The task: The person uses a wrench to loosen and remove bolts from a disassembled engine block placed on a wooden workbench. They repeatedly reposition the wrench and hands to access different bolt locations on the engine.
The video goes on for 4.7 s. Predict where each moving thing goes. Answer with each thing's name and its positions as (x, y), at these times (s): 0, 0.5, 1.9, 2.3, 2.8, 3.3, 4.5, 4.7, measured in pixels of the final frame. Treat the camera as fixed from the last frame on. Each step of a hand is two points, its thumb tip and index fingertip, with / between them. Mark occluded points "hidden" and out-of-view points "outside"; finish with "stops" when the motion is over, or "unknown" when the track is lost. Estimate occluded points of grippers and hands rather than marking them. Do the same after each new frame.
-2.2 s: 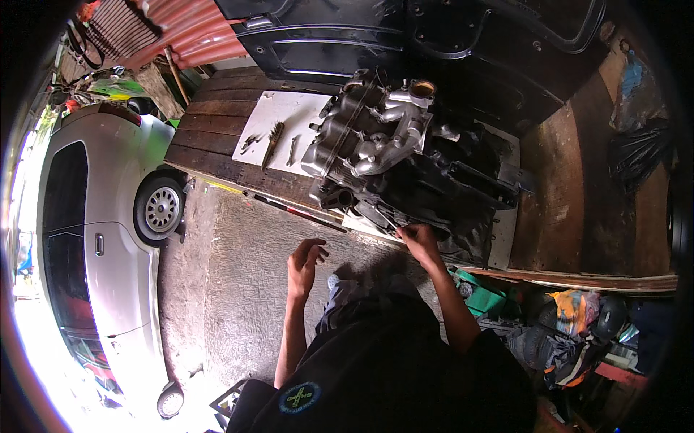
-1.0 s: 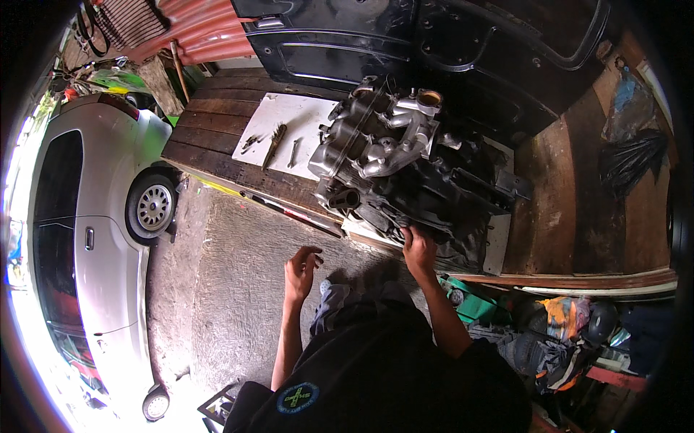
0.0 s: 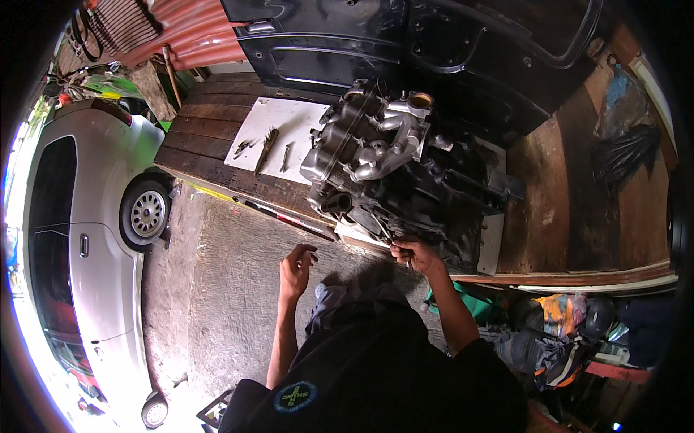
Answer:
long silver wrench: (395, 245) (392, 244) (395, 242) (400, 239) (405, 241) (398, 239) (352, 220) (346, 220)
left hand: (308, 252)/(314, 249) (314, 254)/(319, 251) (312, 247)/(317, 246) (308, 252)/(314, 250) (307, 252)/(314, 249) (297, 257)/(301, 254) (292, 255)/(297, 253) (289, 256)/(294, 253)
right hand: (397, 241)/(388, 244) (401, 241)/(386, 240) (396, 238)/(381, 237) (408, 235)/(384, 231) (403, 231)/(387, 225) (401, 233)/(387, 227) (355, 208)/(353, 206) (359, 207)/(354, 211)

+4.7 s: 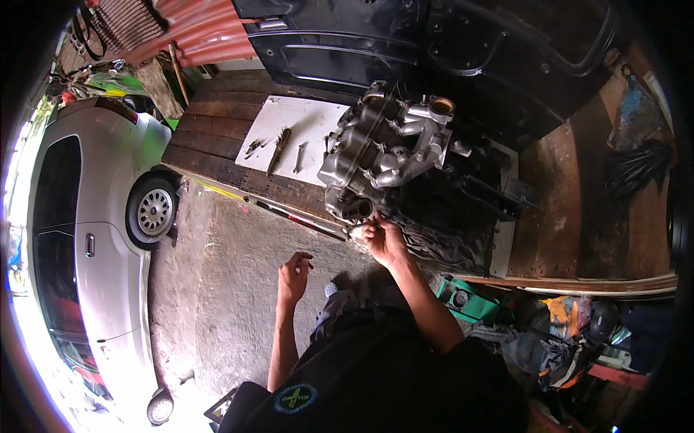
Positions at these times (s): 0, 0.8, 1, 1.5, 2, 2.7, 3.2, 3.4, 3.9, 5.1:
long silver wrench: (364, 224) (417, 249) (413, 246) (417, 242) (379, 220) (399, 240) (420, 255) (418, 249) (414, 244) (378, 221)
right hand: (378, 211)/(372, 215) (411, 233)/(396, 235) (407, 230)/(390, 230) (408, 225)/(402, 223) (381, 212)/(382, 206) (390, 221)/(392, 229) (408, 236)/(392, 238) (405, 230)/(388, 232) (401, 224)/(384, 224) (383, 209)/(380, 209)

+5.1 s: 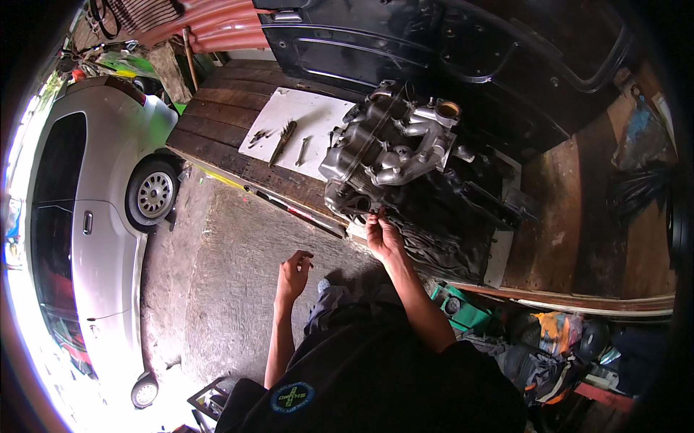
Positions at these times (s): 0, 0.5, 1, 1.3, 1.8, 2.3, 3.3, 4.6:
long silver wrench: (376, 220) (399, 265) (411, 248) (413, 244) (385, 221) (365, 239) (411, 244) (398, 233)
right hand: (382, 209)/(379, 208) (390, 237)/(379, 236) (407, 231)/(385, 224) (411, 230)/(385, 220) (385, 212)/(383, 208) (379, 223)/(370, 224) (402, 228)/(382, 217) (404, 223)/(380, 212)

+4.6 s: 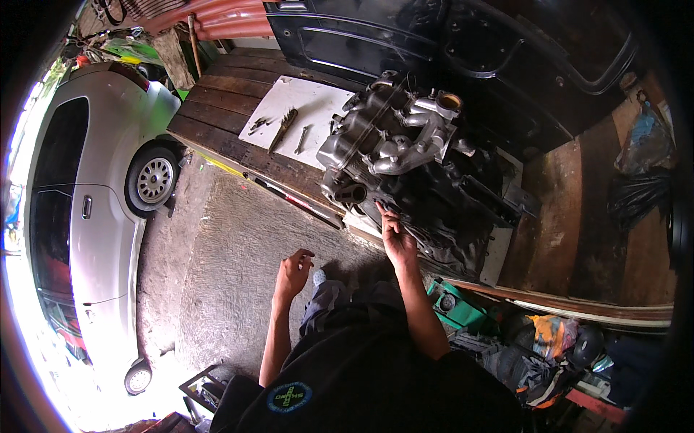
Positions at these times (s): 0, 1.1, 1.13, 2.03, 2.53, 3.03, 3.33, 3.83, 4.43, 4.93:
long silver wrench: (395, 224) (389, 268) (392, 267) (401, 226) (397, 224) (398, 226) (393, 220) (398, 219) (395, 228) (391, 224)
left hand: (308, 257)/(312, 255) (308, 254)/(312, 253) (309, 253)/(312, 251) (308, 247)/(312, 246) (299, 243)/(303, 243) (295, 239)/(299, 238) (309, 241)/(313, 240) (304, 246)/(308, 244) stops
right hand: (401, 215)/(378, 203) (383, 244)/(374, 249) (383, 244)/(376, 247) (399, 229)/(399, 223) (394, 223)/(396, 221) (393, 222)/(395, 222) (389, 220)/(387, 223) (400, 220)/(401, 225) (395, 229)/(396, 224) (388, 224)/(392, 217)

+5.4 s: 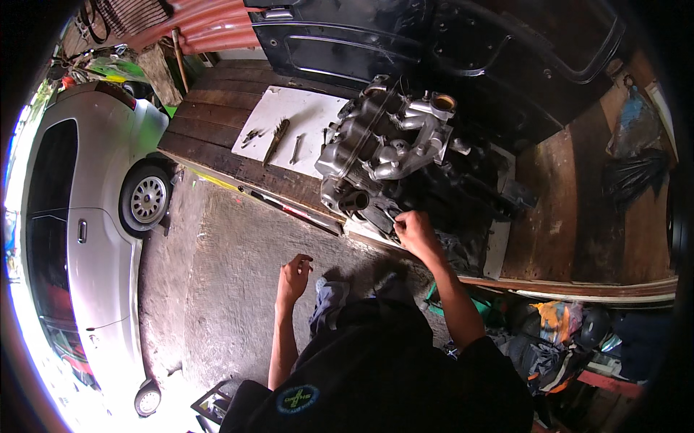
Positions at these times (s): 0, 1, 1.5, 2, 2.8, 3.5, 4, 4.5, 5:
long silver wrench: (397, 223) (391, 235) (393, 231) (392, 227) (401, 236) (369, 221) (390, 234) stops
left hand: (306, 261)/(310, 259) (318, 261)/(322, 259) (317, 259)/(321, 258) (318, 251)/(320, 247) (339, 213)/(340, 195) stops
right hand: (395, 225)/(396, 222) (388, 238)/(391, 233) (389, 228)/(391, 225) (386, 227)/(388, 223) (398, 229)/(394, 225) (376, 212)/(371, 207) (392, 235)/(383, 233) (388, 226)/(383, 223) (387, 227)/(387, 224)

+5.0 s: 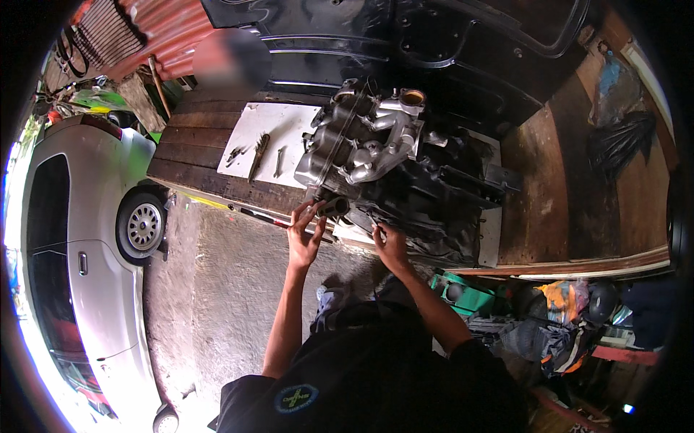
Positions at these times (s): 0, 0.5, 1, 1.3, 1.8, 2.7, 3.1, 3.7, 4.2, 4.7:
long silver wrench: (378, 231) (399, 236) (354, 249) (375, 238) (374, 232) (362, 234) (379, 229) (398, 239) (376, 233) (371, 231)
right hand: (375, 228)/(376, 226) (388, 219)/(381, 219) (355, 227)/(350, 226) (374, 239)/(367, 238) (373, 230)/(370, 229) (365, 226)/(361, 224) (376, 226)/(378, 223) (380, 220)/(375, 221) (373, 232)/(369, 230) (366, 225)/(365, 224)

